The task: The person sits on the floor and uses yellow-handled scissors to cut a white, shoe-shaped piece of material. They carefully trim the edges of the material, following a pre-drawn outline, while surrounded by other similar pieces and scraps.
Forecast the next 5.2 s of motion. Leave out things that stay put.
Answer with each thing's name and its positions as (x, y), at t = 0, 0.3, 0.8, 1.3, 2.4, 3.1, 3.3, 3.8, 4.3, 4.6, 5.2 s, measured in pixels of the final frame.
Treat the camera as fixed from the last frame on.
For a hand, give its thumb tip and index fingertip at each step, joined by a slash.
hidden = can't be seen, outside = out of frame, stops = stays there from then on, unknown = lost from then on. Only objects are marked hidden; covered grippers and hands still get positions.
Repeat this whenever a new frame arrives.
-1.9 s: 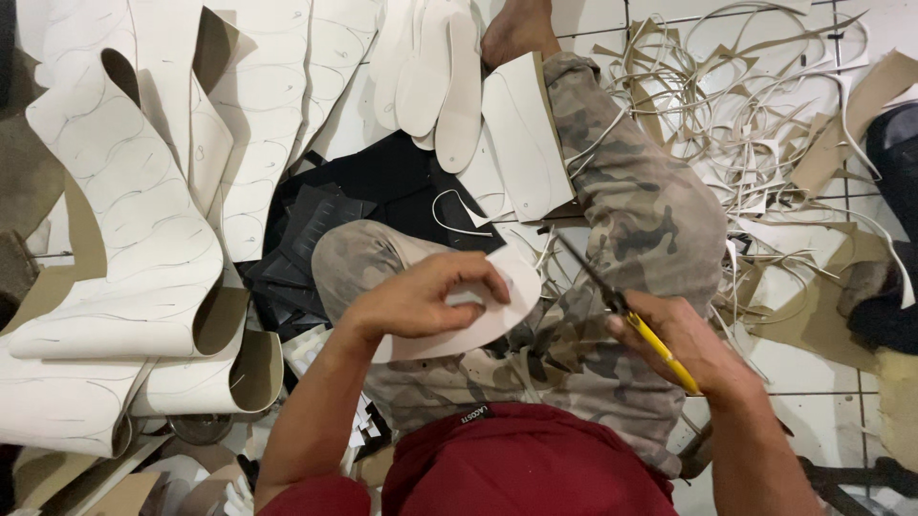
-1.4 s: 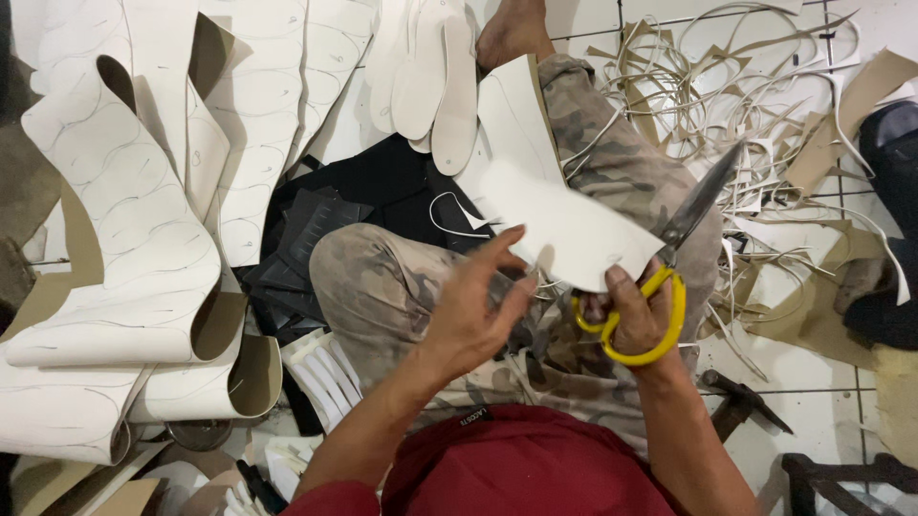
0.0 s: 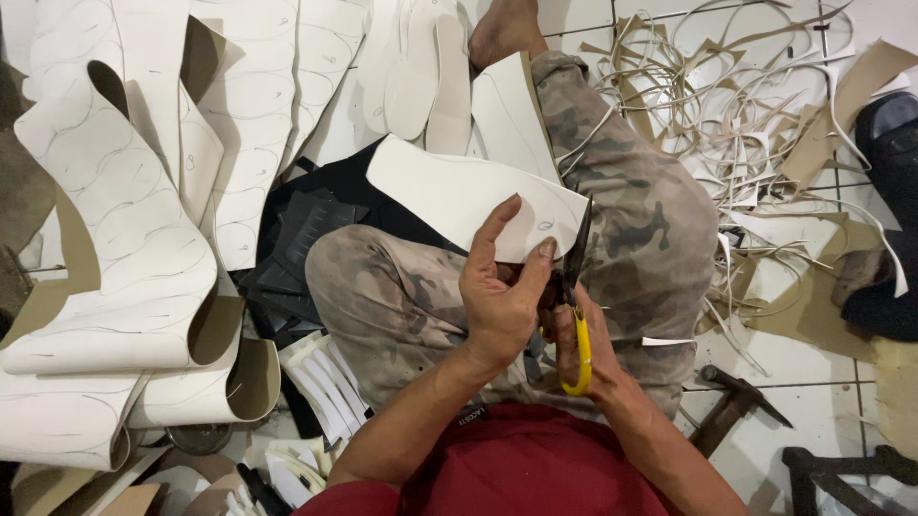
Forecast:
yellow-handled scissors: (572, 294) (574, 297) (583, 304) (584, 310) (581, 313) (578, 314) (579, 317) (572, 324) (579, 322) (573, 326) (593, 344)
white insole piece: (476, 201) (470, 195) (463, 178) (455, 169) (446, 165) (469, 180) (469, 184) (468, 208) (491, 226) (489, 239) (519, 270)
left hand: (563, 263)/(533, 215) (559, 258)/(532, 208) (538, 257)/(516, 205) (522, 256)/(505, 203) (506, 257)/(494, 194) (504, 255)/(492, 194) (501, 258)/(489, 197) (492, 252)/(472, 183) (508, 269)/(498, 203) (492, 240)/(476, 174) (521, 268)/(506, 199)
right hand: (565, 311)/(541, 294) (569, 306)/(547, 320) (568, 311)/(559, 330) (574, 318)/(574, 331) (572, 323)/(566, 332) (564, 323)/(559, 327) (569, 329)/(565, 335) (560, 341)/(565, 339) (563, 331)/(565, 335) (558, 337)/(557, 347) (555, 336)/(548, 336)

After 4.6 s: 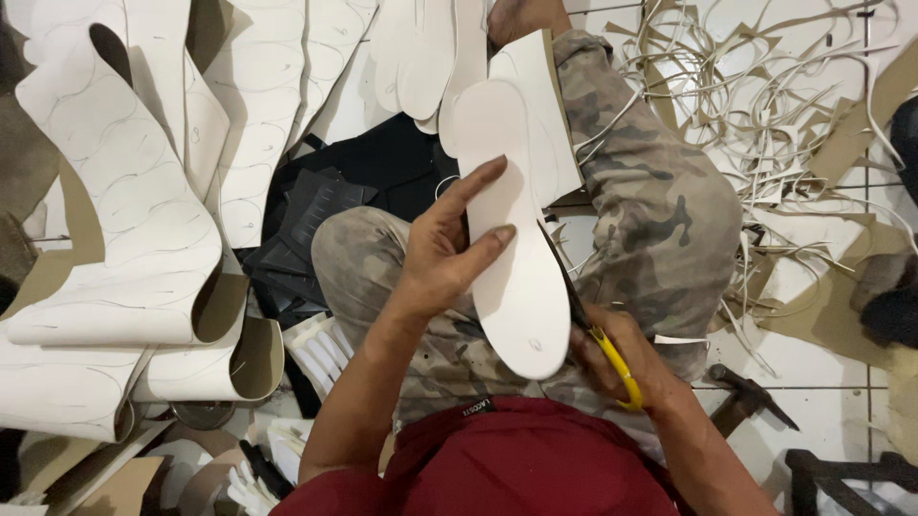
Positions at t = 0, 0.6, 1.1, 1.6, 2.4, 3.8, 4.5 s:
yellow-handled scissors: (587, 321) (607, 340) (616, 387) (607, 355) (590, 298) (596, 294) (607, 306)
white insole piece: (508, 229) (538, 262) (542, 259) (555, 291) (558, 306) (516, 309) (487, 304)
left hand: (511, 230)/(497, 159) (539, 260)/(527, 188) (539, 257)/(533, 197) (552, 254)/(532, 187) (563, 263)/(553, 210) (538, 274)/(549, 236) (511, 281)/(539, 247)
right hand: (571, 331)/(569, 341) (568, 331)/(560, 329) (563, 336)/(559, 329) (555, 331)/(555, 320) (557, 321)/(548, 284) (585, 300)/(579, 311) (599, 315)/(602, 323)

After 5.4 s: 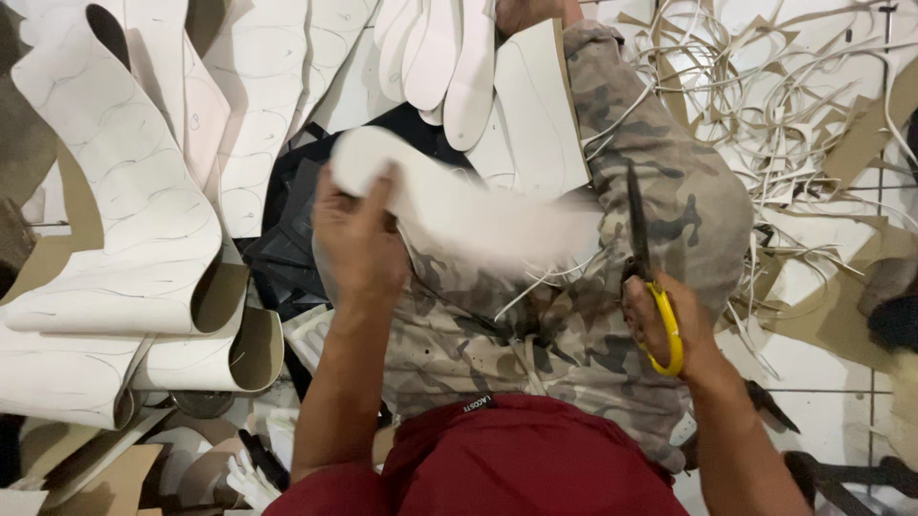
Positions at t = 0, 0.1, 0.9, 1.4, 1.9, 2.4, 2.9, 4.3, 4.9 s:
yellow-handled scissors: (645, 277) (638, 276) (583, 283) (588, 288) (595, 294) (601, 299) (607, 293) (568, 286) (580, 254)
white insole piece: (456, 208) (464, 100) (463, 202) (452, 191) (443, 180) (446, 179) (455, 175) (459, 144) (399, 26)
left hand: (394, 176)/(361, 154) (399, 172)/(372, 161) (542, 237)/(536, 209) (533, 235)/(526, 206) (525, 239)/(521, 208) (521, 248)/(518, 212) (519, 261)/(518, 220) (508, 212)/(491, 178) (410, 105)/(358, 80)
right hand: (627, 285)/(631, 308) (612, 286)/(612, 304) (569, 298)/(551, 270) (576, 294)/(563, 289) (582, 304)/(575, 312) (592, 309)/(585, 314) (595, 298)/(598, 314) (558, 290)/(551, 307) (580, 253)/(559, 282)

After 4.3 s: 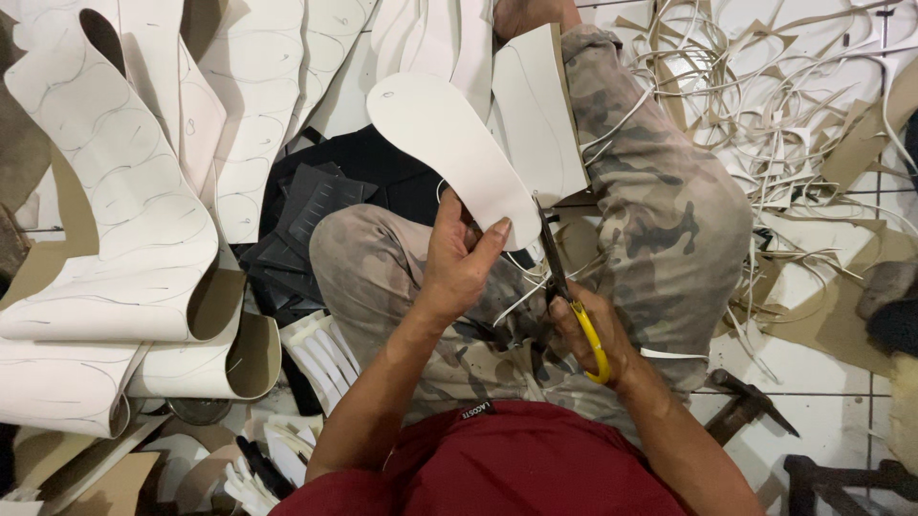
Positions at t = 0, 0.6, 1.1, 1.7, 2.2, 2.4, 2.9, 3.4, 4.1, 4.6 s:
yellow-handled scissors: (567, 294) (578, 261) (578, 251) (600, 255) (584, 287) (590, 287) (583, 300) (586, 296) (574, 305) (582, 295)
white insole piece: (456, 158) (395, 35) (387, 24) stops
white sheet with drawn insole outline: (539, 113) (539, 113) (539, 113) (580, 118) (508, 115) (517, 128) (508, 140) (524, 157) (512, 157) (531, 187)
left hand: (507, 222)/(489, 187) (407, 113)/(354, 87) (531, 164)/(506, 155) (564, 143)/(559, 112) (522, 191)/(495, 128) (525, 209)/(502, 146) (508, 201)/(490, 143) (523, 226)/(504, 158) (506, 213)/(497, 153) (524, 235)/(515, 171)
right hand: (557, 298)/(550, 315) (579, 260)/(558, 289) (577, 250)/(555, 277) (591, 263)/(566, 279) (575, 294)/(554, 296) (580, 298)/(563, 304) (573, 313)/(568, 325) (576, 303)/(560, 318) (562, 323)/(558, 325) (579, 310)/(560, 302)

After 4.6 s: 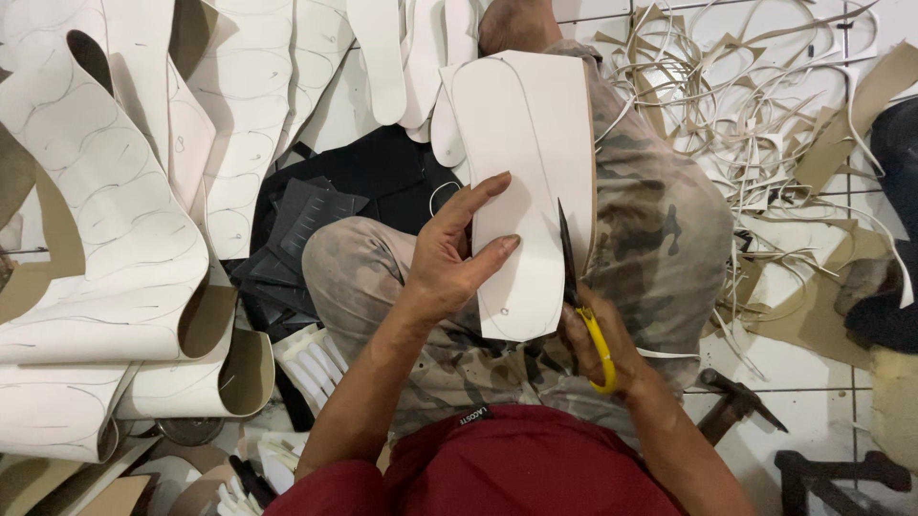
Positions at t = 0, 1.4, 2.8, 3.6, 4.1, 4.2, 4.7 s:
yellow-handled scissors: (574, 298) (587, 304) (586, 282) (594, 283) (602, 294) (603, 294) (607, 280)
white sheet with drawn insole outline: (522, 193) (537, 260) (543, 300) (511, 300) (487, 298) (482, 295) (464, 269)
left hand: (516, 241)/(505, 179) (537, 254)/(526, 186) (551, 255)/(550, 203) (533, 265)/(548, 231) (515, 271)/(543, 237) (514, 272)/(543, 240) (440, 239)/(509, 190)
right hand: (571, 313)/(552, 306) (555, 339)/(541, 296) (563, 298)/(550, 275) (578, 293)/(580, 301) (592, 303)/(592, 311) (597, 305)/(596, 314) (601, 287)/(592, 317)

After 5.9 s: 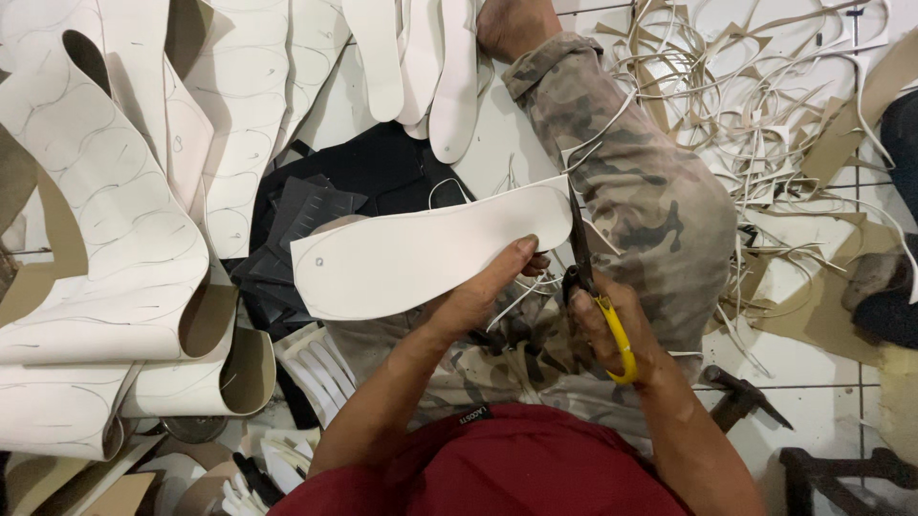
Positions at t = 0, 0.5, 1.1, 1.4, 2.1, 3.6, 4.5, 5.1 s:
yellow-handled scissors: (591, 287) (586, 276) (573, 277) (580, 283) (587, 298) (571, 301) (598, 340) (597, 364)
white sheet with drawn insole outline: (435, 254) (462, 169) (473, 187) (465, 180) (460, 160) (481, 160) (512, 192) (523, 229)
left hand: (541, 244)/(545, 245) (503, 218)/(467, 197) (550, 242)/(526, 215) (547, 244)/(521, 201) (525, 251)/(512, 189) (501, 225)/(493, 172) (537, 248)/(516, 179) (533, 238)/(512, 177)
right hand: (581, 289)/(575, 311) (577, 284)/(566, 309) (554, 286)/(547, 264) (567, 290)/(548, 280) (573, 306)/(567, 318) (564, 313)/(552, 319) (566, 313)/(573, 324) (561, 325)/(559, 316)

